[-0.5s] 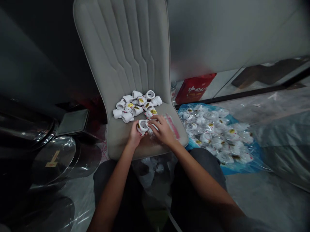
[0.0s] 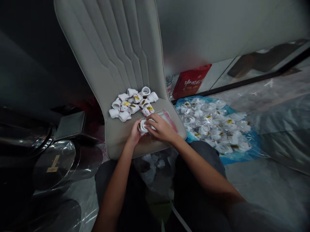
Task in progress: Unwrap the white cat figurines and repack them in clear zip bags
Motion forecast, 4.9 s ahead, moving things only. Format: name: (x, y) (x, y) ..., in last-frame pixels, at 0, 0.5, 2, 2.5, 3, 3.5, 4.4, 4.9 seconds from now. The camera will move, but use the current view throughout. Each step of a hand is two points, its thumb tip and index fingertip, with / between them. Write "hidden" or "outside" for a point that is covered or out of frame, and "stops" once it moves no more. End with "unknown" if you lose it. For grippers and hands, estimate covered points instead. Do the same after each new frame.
white cat figurine: (143, 127) (144, 127) (142, 129) (143, 128) (142, 128) (145, 126) (133, 129) (123, 131)
right hand: (146, 127)/(144, 126) (146, 127)/(143, 127) (142, 130)/(141, 128) (144, 128)/(142, 127) (142, 128)/(141, 127) (148, 123)/(145, 123) (136, 126)/(135, 129) (147, 111)/(151, 104)

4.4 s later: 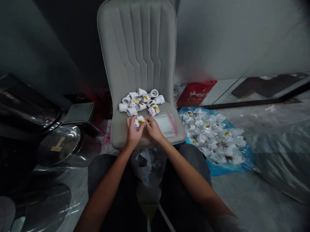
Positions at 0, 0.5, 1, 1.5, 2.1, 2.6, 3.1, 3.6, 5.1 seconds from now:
white cat figurine: (139, 122) (129, 123) (125, 122) stops
white cat figurine: (154, 110) (156, 108) (148, 119) (145, 122) (147, 122) (146, 117) (150, 120) (150, 118) (146, 117)
small white round cap: hidden hidden hidden hidden hidden (152, 93) (162, 116) (163, 115) hidden
left hand: (143, 122)/(139, 115) (129, 125)/(134, 118) (151, 124)/(147, 112) (145, 128)/(146, 119) (146, 128)/(148, 118) (146, 122)/(146, 112) (151, 126)/(153, 116) (154, 124)/(152, 113) (147, 115)/(148, 111)
right hand: (143, 120)/(141, 122) (153, 110)/(158, 104) (148, 117)/(147, 113) (140, 98)/(139, 97) (137, 99)/(138, 98) (149, 97)/(150, 97) (164, 115)/(163, 112) (163, 115)/(162, 116) (147, 115)/(146, 115)

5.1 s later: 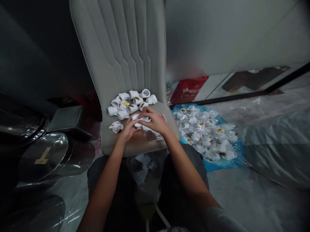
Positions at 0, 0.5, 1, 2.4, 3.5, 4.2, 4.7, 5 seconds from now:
white cat figurine: (138, 121) (139, 121) (139, 122) (130, 123) (126, 125) stops
white cat figurine: (133, 108) (133, 108) (133, 108) (133, 106) (109, 110) (110, 108) (133, 120) (139, 121)
small white round cap: hidden hidden hidden hidden hidden (130, 93) (147, 124) (146, 128)
left hand: (138, 120)/(139, 115) (136, 115)/(138, 114) (137, 118)/(138, 117) (136, 121)/(130, 109) (116, 112)/(104, 105) (116, 112)/(103, 105) (138, 123)/(129, 112) (142, 124)/(137, 113)
right hand: (138, 121)/(137, 119) (141, 119)/(139, 118) (141, 119)/(140, 121) (130, 112)/(132, 110) (127, 101)/(127, 100) (127, 106)/(129, 106) (147, 126)/(146, 123) (147, 127)/(144, 127)

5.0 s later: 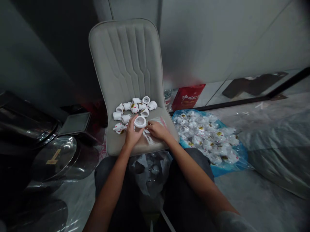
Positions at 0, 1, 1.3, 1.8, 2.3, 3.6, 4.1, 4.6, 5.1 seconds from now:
white cat figurine: (140, 122) (137, 120) (139, 120) (145, 124) (145, 124) stops
small white round cap: (147, 131) (146, 129) (146, 129) (147, 123) (147, 123) (147, 123) (147, 124) hidden hidden
left hand: (143, 126)/(138, 115) (141, 123)/(135, 115) (141, 124)/(136, 115) (145, 127)/(145, 117) (145, 128)/(147, 118) (146, 128)/(146, 118) (147, 128)/(146, 118) (147, 128)/(146, 121) (151, 131)/(148, 121)
right hand: (148, 130)/(145, 130) (146, 130)/(145, 130) (146, 127)/(147, 128) (146, 124)/(145, 123) (146, 125)/(146, 124) (147, 124)/(146, 124) stops

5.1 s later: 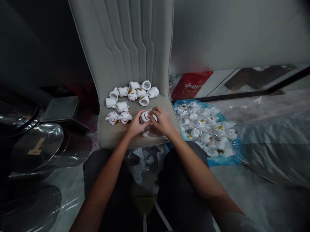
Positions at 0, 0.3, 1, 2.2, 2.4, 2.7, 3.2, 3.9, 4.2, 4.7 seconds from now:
white cat figurine: (145, 117) (145, 117) (145, 115) (141, 111) (136, 110) (131, 107) (135, 109) (133, 111) stops
white cat figurine: (144, 101) (144, 101) (144, 101) (144, 101) (144, 101) (144, 101) (145, 103) (122, 100) stops
left hand: (150, 122)/(147, 111) (150, 123)/(147, 111) (149, 121)/(147, 110) (143, 116)/(136, 104) (139, 111)/(133, 101) (135, 111)/(131, 100) (137, 111)/(135, 99) (126, 103)/(116, 90) (125, 103)/(118, 93) (127, 102)/(119, 93)
right hand: (148, 116)/(147, 116) (147, 116)/(146, 117) (146, 115)/(146, 114) (148, 113)/(146, 113) (145, 111)/(143, 113) (146, 104)/(144, 104) (150, 102)/(147, 97) (132, 85)/(129, 85) (126, 86)/(125, 85) (126, 90)/(127, 86)

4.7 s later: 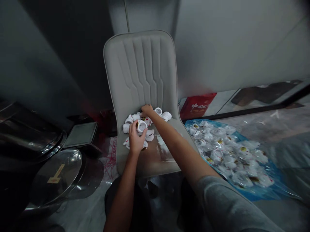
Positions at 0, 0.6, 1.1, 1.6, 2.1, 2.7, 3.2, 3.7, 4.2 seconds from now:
white cat figurine: (141, 127) (158, 142) (166, 152) (162, 147) (163, 148) (164, 148) (165, 149) (166, 146) (164, 148)
small white round cap: hidden (174, 139) (177, 147) (172, 143) (167, 148) (167, 148) (168, 148) hidden hidden
left hand: (145, 128)/(139, 120) (164, 146)/(155, 135) (176, 157)/(163, 147) (170, 152)/(160, 140) (167, 151)/(162, 141) stops
right hand: (141, 115)/(141, 112) (174, 138)/(172, 136) (174, 147)/(172, 145) (171, 144)/(168, 142) (168, 151)/(164, 149) (168, 150)/(164, 150) (168, 150)/(164, 149) (169, 148)/(166, 146) (168, 146)/(165, 145)

